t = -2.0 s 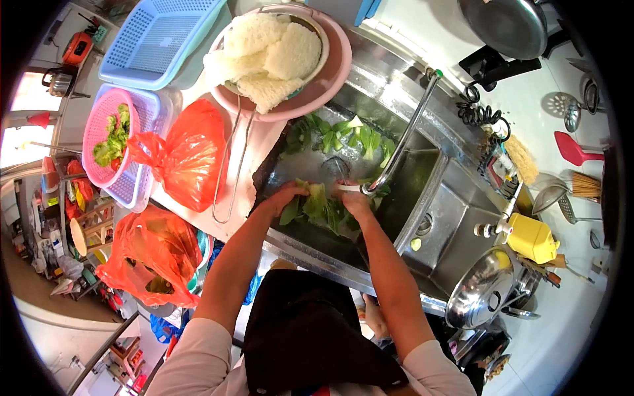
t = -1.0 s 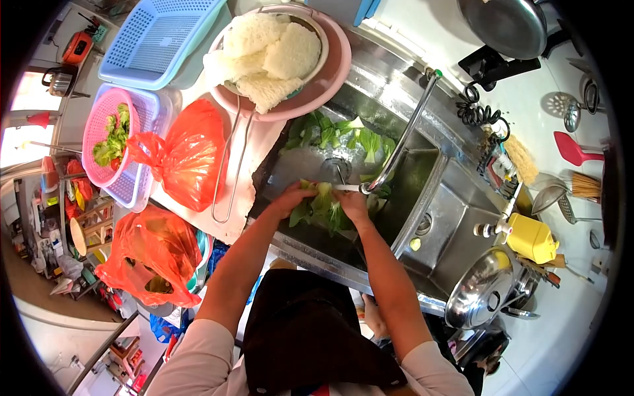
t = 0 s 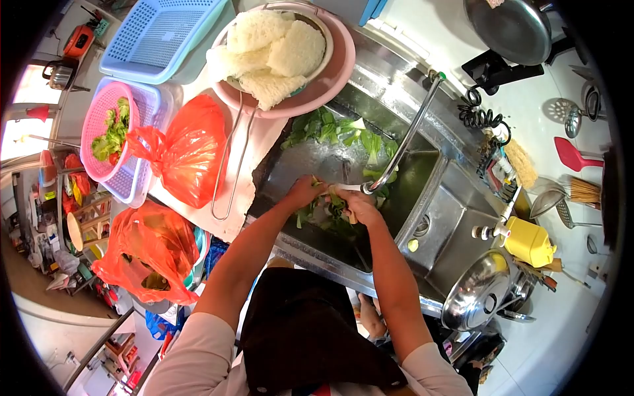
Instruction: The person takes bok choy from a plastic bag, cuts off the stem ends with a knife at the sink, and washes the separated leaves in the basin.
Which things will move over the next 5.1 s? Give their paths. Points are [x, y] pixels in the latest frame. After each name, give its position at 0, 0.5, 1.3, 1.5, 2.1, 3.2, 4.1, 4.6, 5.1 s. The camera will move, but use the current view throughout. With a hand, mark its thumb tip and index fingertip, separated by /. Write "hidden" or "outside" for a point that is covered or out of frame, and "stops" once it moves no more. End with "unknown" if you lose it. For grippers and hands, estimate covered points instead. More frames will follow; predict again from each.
small kitchen knife: [346, 177] [348, 174] [340, 175] [345, 180] [349, 176] [346, 176] [333, 187] [333, 186] [328, 182]
head of bok choy: [332, 206] [333, 205] [329, 201] [333, 202] [338, 205] [332, 204] [329, 199] [328, 197] [328, 192]
right hand: [337, 188]/[335, 193] [333, 185]/[335, 184] [333, 190]/[332, 190] [336, 184]/[345, 184] [336, 190]/[337, 187] [333, 189]/[334, 186] [335, 196]/[337, 188] [332, 198]/[332, 192] [328, 194]/[334, 181]

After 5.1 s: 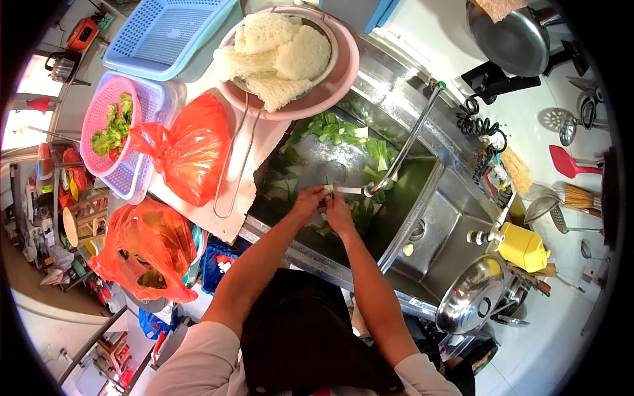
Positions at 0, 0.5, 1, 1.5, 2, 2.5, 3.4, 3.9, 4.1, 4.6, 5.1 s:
small kitchen knife: [328, 185] [338, 189] hidden hidden hidden hidden [409, 259] [420, 266] [417, 265] [417, 261] [413, 258]
head of bok choy: [327, 194] [313, 186] hidden hidden hidden hidden hidden hidden hidden hidden hidden
head of bok choy: hidden hidden hidden hidden [143, 247] [128, 276] [399, 260] [410, 250] [409, 249] stops
left hand: [326, 188]/[330, 188] [319, 181]/[315, 181] [324, 210]/[318, 191] [167, 288]/[166, 282] [157, 235]/[152, 228] [137, 281]/[118, 266] [408, 270]/[407, 236] [404, 250]/[414, 241] [404, 249]/[413, 241] [405, 248]/[413, 240] [395, 250]/[410, 238]
right hand: [327, 196]/[333, 184] [336, 194]/[347, 184] [341, 211]/[346, 199] [355, 229]/[355, 216] [342, 226]/[343, 217] [344, 230]/[346, 215] [417, 256]/[413, 248] [423, 272]/[413, 273] [419, 272]/[409, 275] [419, 270]/[409, 274] [413, 266]/[406, 270]

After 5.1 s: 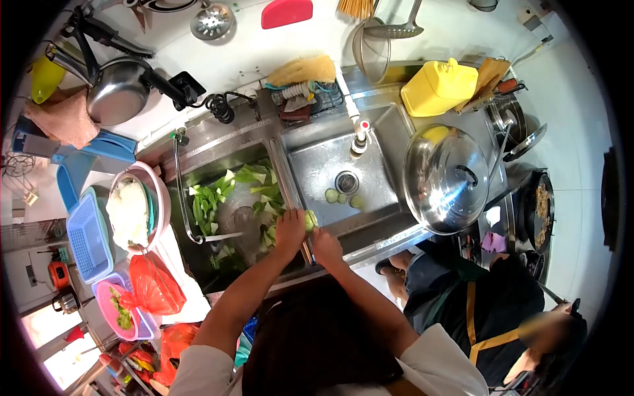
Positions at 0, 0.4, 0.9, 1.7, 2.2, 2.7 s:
small kitchen knife: [312, 227] [314, 230] [313, 232] [222, 227] [233, 223] [251, 213]
head of bok choy: [305, 222] [306, 222] [304, 225] [230, 249] [242, 247] [252, 238]
left hand: [301, 233]/[298, 215] [302, 229]/[299, 212] [305, 235]/[299, 213] [223, 243]/[226, 241] [218, 234]/[232, 233] [232, 231]/[241, 233]
right hand: [315, 234]/[321, 238] [316, 236]/[321, 244] [317, 235]/[318, 241] [221, 240]/[230, 237] [236, 233]/[239, 234] [247, 225]/[254, 221]

